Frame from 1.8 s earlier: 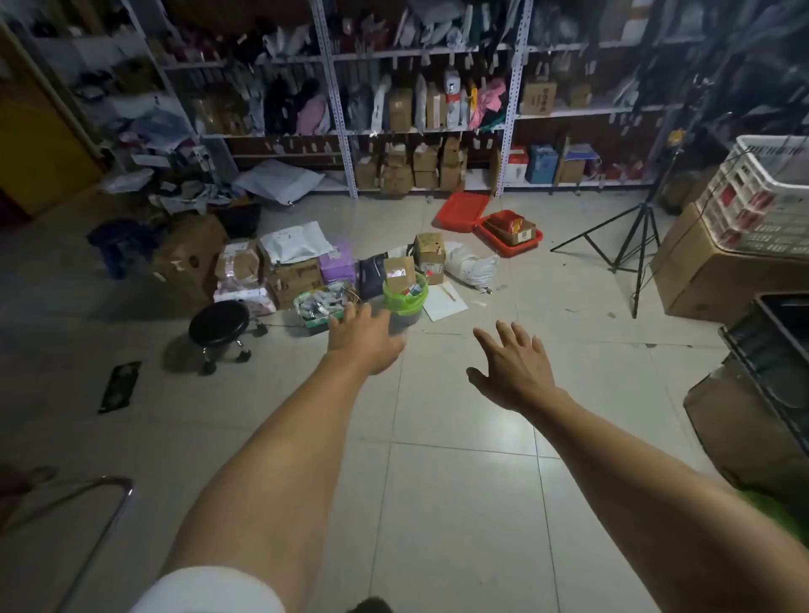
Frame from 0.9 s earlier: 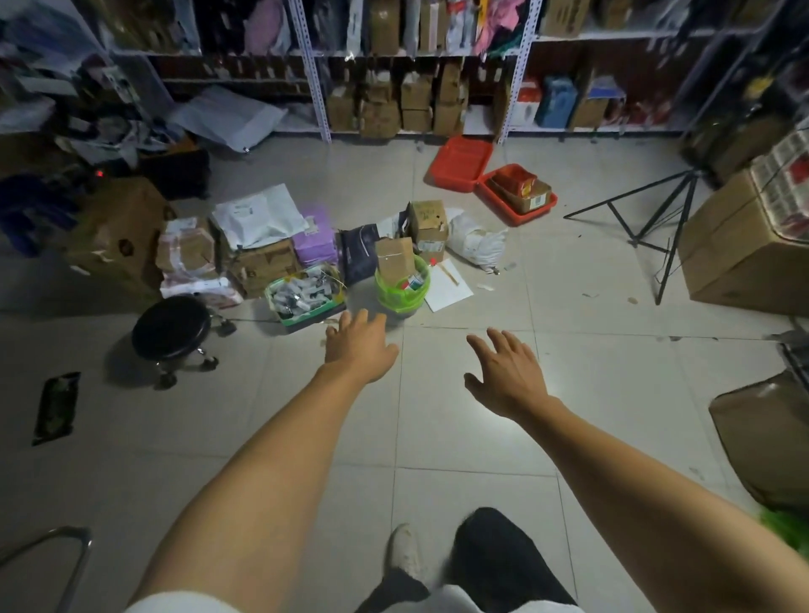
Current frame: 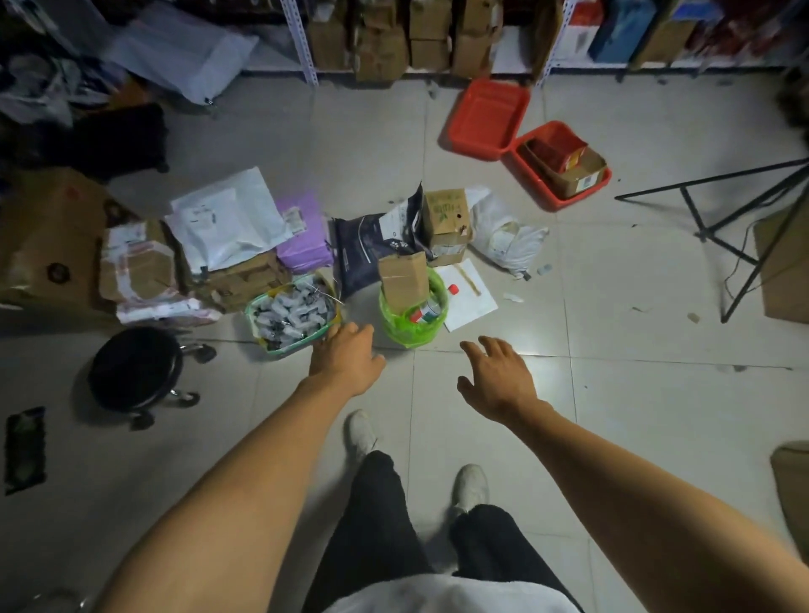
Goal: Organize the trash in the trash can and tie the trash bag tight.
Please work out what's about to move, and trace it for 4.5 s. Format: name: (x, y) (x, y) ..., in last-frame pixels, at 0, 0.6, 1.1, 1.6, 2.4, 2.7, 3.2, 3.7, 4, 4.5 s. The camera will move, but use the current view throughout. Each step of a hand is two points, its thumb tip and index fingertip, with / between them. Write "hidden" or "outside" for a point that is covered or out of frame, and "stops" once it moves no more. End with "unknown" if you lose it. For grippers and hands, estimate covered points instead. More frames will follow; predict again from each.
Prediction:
clear plastic bottle with red cap: (431, 308) (431, 308) (431, 308) (416, 299) (415, 300) (428, 304) stops
left hand: (378, 352)/(365, 333) (385, 312)/(378, 302) (400, 292)/(396, 272) (399, 290)/(397, 273) (390, 285)/(376, 262) (375, 294)/(378, 294) (379, 309)/(384, 309) (377, 292)/(379, 295) (374, 286)/(376, 288) (384, 281)/(382, 285)
right hand: (459, 377)/(466, 340) (442, 323)/(449, 301) (434, 296)/(442, 280) (407, 302)/(412, 282) (407, 301)/(423, 277) (448, 291)/(442, 288) (440, 303)/(437, 302) (443, 298)/(444, 299) (451, 294)/(450, 295) (443, 288)/(444, 292)

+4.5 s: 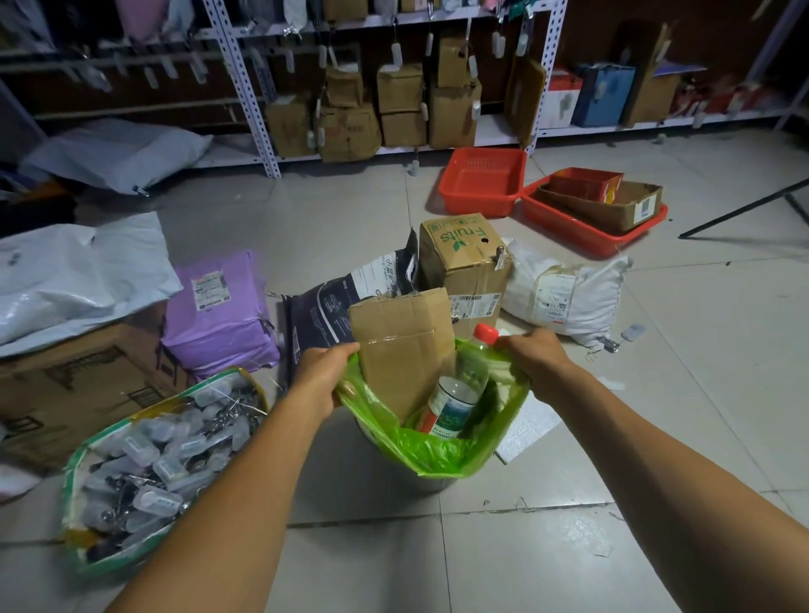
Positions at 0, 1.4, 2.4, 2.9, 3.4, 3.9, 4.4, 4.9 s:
green plastic trash bag: (432, 440) (419, 412) (427, 410) (434, 389) (436, 369) (441, 350) stops
left hand: (360, 345)/(357, 356) (333, 283)/(340, 282) (337, 289)/(342, 300) (324, 323)/(325, 323) (344, 226)/(347, 226) (362, 228)/(357, 184) (402, 253)/(397, 207) (451, 252)/(446, 226)
right hand: (494, 345)/(498, 355) (477, 271)/(467, 285) (510, 302)/(508, 315) (496, 277)/(497, 270) (503, 263)/(516, 274) (470, 175)/(471, 184) (447, 199)/(445, 201) (423, 202)/(420, 198)

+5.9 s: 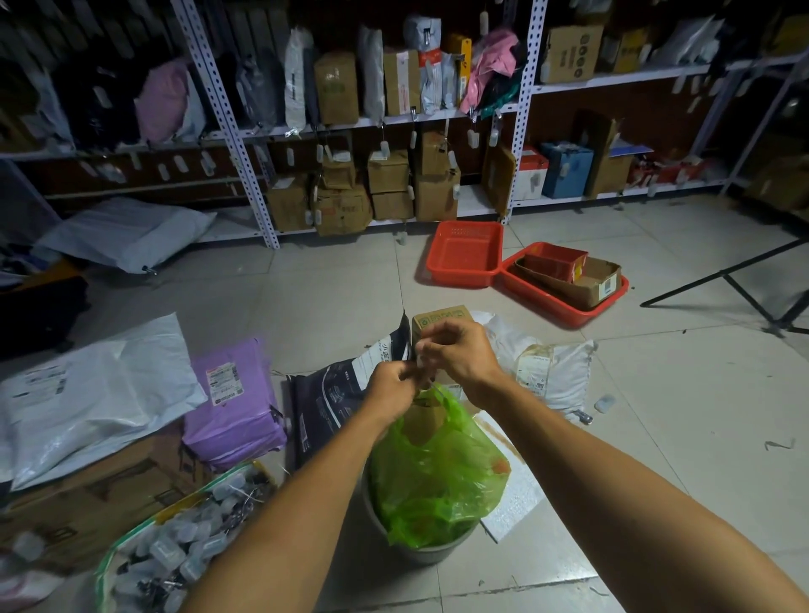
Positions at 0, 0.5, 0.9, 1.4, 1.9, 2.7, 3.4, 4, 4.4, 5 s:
left hand: (434, 370)/(437, 377) (417, 365)/(427, 378) (408, 370)/(418, 381) (400, 381)/(410, 387) (415, 390)/(415, 402) (404, 405)/(412, 402) (418, 398)/(416, 413) (397, 388)/(395, 400) (366, 391)/(370, 403) (335, 386)/(344, 396)
right hand: (421, 348)/(423, 339) (425, 373)/(422, 371) (448, 377)/(447, 378) (413, 396)/(416, 395) (421, 383)/(422, 386) (431, 415)/(419, 425) (438, 400)/(425, 407) (446, 388)/(446, 381) (467, 396)/(468, 394) (491, 393)/(491, 390)

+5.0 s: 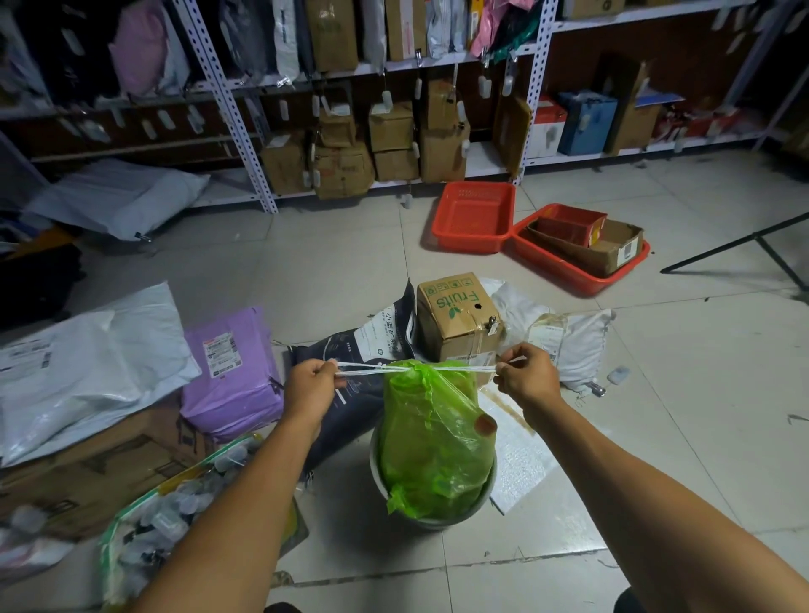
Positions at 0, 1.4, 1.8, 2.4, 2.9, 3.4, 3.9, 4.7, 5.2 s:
left hand: (333, 361)/(343, 371) (416, 346)/(412, 335) (407, 358)/(415, 349) (430, 351)/(435, 357) (442, 366)/(447, 364) (438, 370)/(440, 368) (445, 367)/(446, 372) (429, 357)/(437, 367) (421, 358)/(427, 366)
right hand: (502, 368)/(502, 364) (420, 371)/(418, 363) (425, 352)/(421, 363) (448, 365)/(449, 373) (460, 370)/(467, 380) (470, 396)/(476, 382) (448, 346)/(454, 350) (437, 370)/(440, 329) (428, 364)/(434, 368)

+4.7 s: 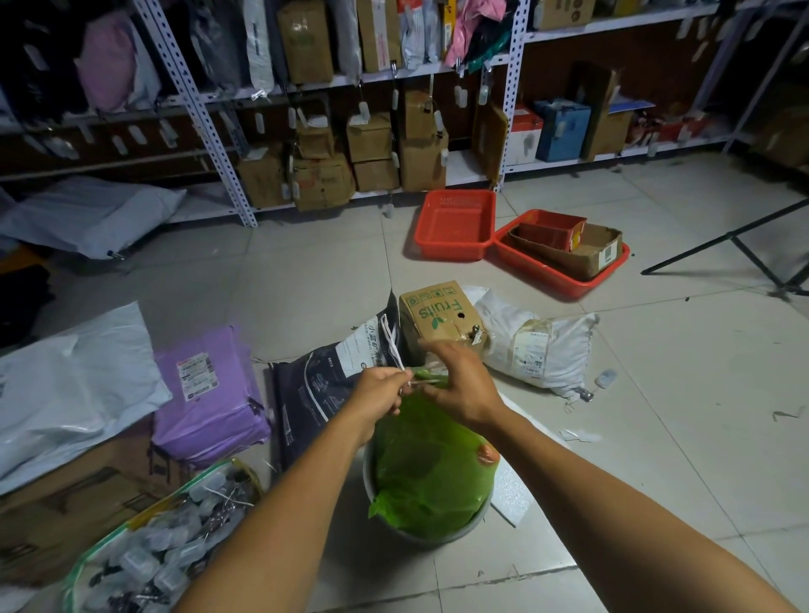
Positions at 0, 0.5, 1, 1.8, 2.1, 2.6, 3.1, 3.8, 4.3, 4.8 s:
left hand: (410, 372)/(419, 382) (402, 373)/(409, 381) (400, 372)/(405, 385) (401, 389)/(396, 386) (402, 395)/(397, 391) (391, 396)/(391, 392) (403, 394)/(404, 384) (387, 396)/(384, 402) (386, 400)/(380, 406) (361, 441)/(358, 425)
right hand: (418, 386)/(420, 343) (409, 380)/(414, 384) (402, 386)/(413, 388) (404, 379)/(402, 381) (402, 384)/(398, 388) (400, 391)/(401, 398) (408, 385)/(403, 392) (426, 391)/(425, 395) (428, 389)/(427, 385) (408, 401)/(409, 387)

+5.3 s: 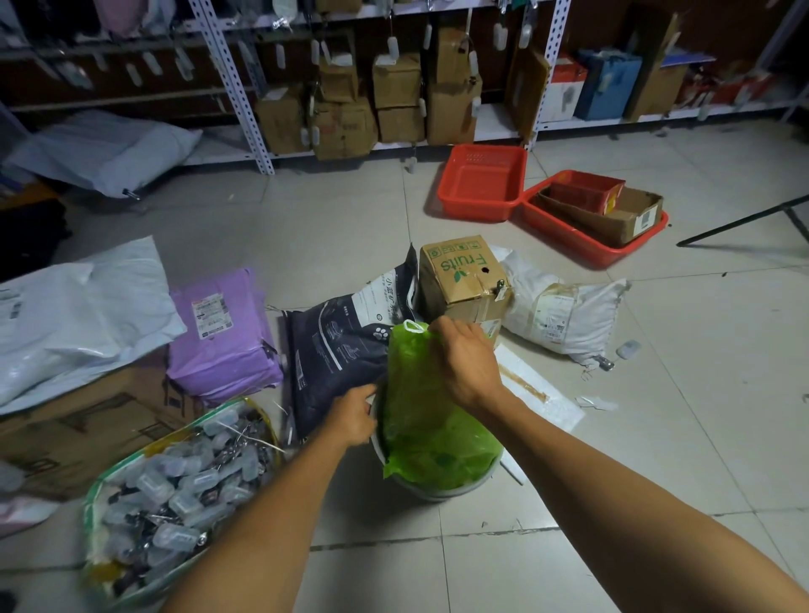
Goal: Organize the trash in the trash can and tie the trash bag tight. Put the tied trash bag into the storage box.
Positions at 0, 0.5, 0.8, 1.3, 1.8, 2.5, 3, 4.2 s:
green plastic trash bag: (435, 415) (435, 407) (438, 397) (434, 382) (437, 365) (440, 323) hidden hidden
left hand: (366, 422)/(385, 388) (361, 426)/(374, 390) (365, 423)/(374, 387) (354, 427)/(369, 392) (364, 407)/(371, 397) (333, 312)/(339, 295) unknown
right hand: (433, 341)/(433, 336) (442, 309)/(440, 317) (440, 297)/(440, 305) (442, 270)/(440, 277) (447, 249)/(447, 258) (437, 167)/(436, 180) unknown

